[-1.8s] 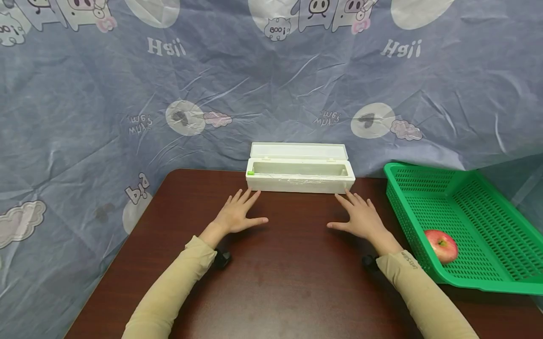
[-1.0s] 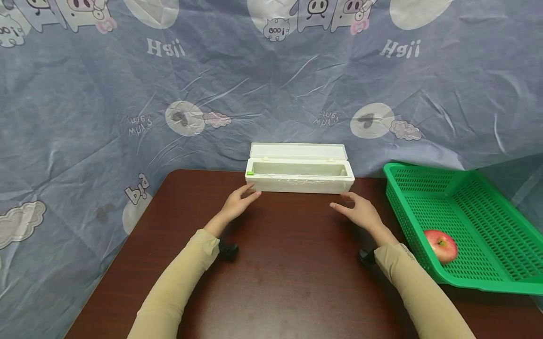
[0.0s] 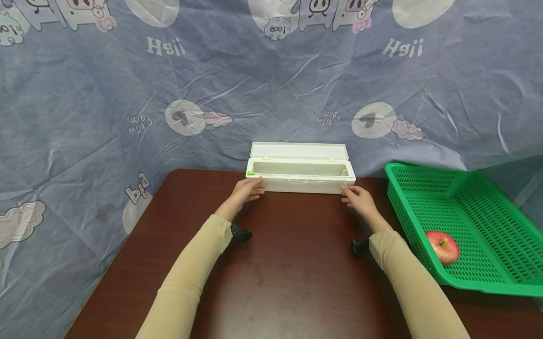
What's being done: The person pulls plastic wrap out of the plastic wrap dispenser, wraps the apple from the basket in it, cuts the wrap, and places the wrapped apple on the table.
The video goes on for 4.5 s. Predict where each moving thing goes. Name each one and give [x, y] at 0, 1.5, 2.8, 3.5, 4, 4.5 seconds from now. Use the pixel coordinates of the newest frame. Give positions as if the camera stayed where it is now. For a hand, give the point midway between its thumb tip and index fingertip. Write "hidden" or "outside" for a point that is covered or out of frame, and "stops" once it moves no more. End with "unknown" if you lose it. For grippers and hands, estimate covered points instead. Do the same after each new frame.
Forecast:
left hand: [268, 180] [267, 177] [263, 190] [262, 192] [262, 195] [262, 197]
right hand: [349, 187] [349, 185] [350, 195] [350, 198] [351, 200] [351, 202]

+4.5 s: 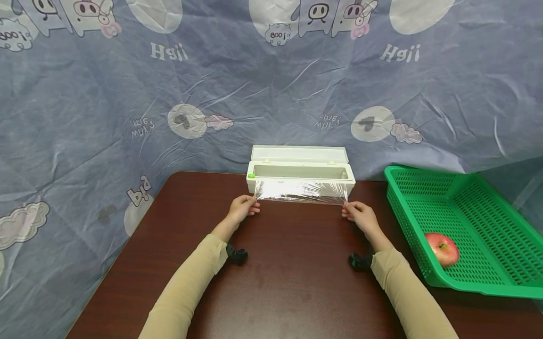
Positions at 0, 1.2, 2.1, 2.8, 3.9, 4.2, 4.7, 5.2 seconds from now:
clear plastic wrap: [301, 190] [301, 194] [301, 197] [300, 198] [300, 202] stops
left hand: [262, 199] [261, 204] [260, 209] [258, 212] [257, 219] [257, 220] [256, 223] [256, 225]
right hand: [351, 205] [351, 211] [352, 215] [353, 219] [355, 225] [355, 227] [356, 229] [356, 231]

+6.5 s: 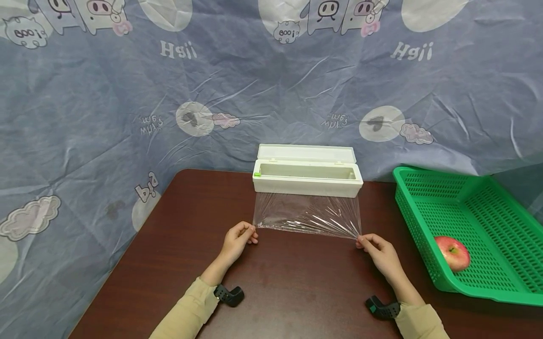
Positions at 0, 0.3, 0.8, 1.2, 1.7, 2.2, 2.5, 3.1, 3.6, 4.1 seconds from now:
clear plastic wrap: [307, 209] [307, 209] [308, 211] [307, 213] [308, 214] [308, 215] [307, 217] [308, 219] stops
left hand: [260, 230] [261, 231] [260, 233] [259, 236] [258, 239] [258, 242] [257, 244] [257, 248] [257, 251] [256, 253]
right hand: [365, 239] [365, 240] [365, 243] [366, 247] [367, 250] [369, 253] [369, 255] [371, 259] [371, 262] [372, 265]

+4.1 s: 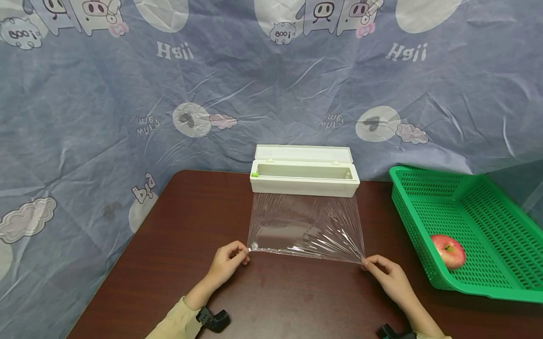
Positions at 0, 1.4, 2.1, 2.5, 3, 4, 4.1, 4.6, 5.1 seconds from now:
right hand: [369, 264] [368, 263] [368, 255] [367, 253] [368, 253] [373, 246] [374, 244] [379, 239] [389, 234]

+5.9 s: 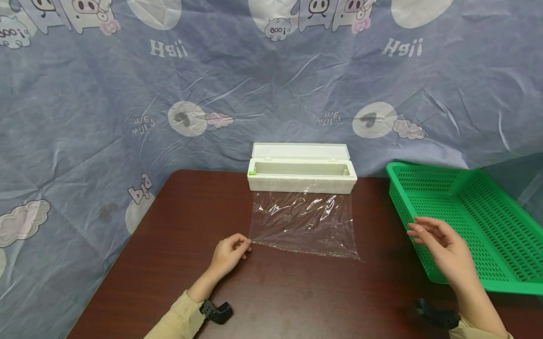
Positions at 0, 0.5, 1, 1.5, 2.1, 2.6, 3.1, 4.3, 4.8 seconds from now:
right hand: [421, 224] [443, 225] [449, 227] [451, 229] [448, 229] [448, 228] [447, 234] [449, 243] [446, 243]

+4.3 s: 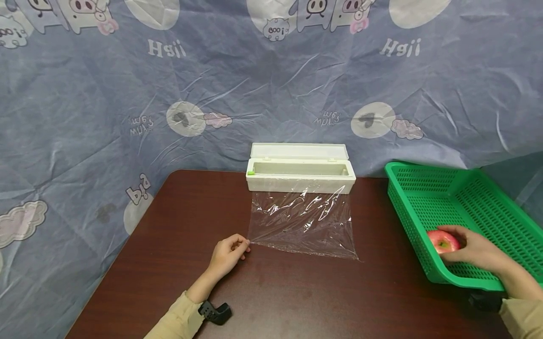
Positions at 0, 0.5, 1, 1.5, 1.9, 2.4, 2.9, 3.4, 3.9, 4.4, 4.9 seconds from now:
red apple: [443, 246] [444, 246] [445, 241] [449, 237] [450, 232] [449, 227] [447, 221] [441, 219] [423, 213] [402, 207] [385, 204]
right hand: [447, 243] [444, 242] [447, 236] [452, 231] [455, 223] [455, 218] [452, 213] [446, 210] [431, 206] [410, 200] [392, 198]

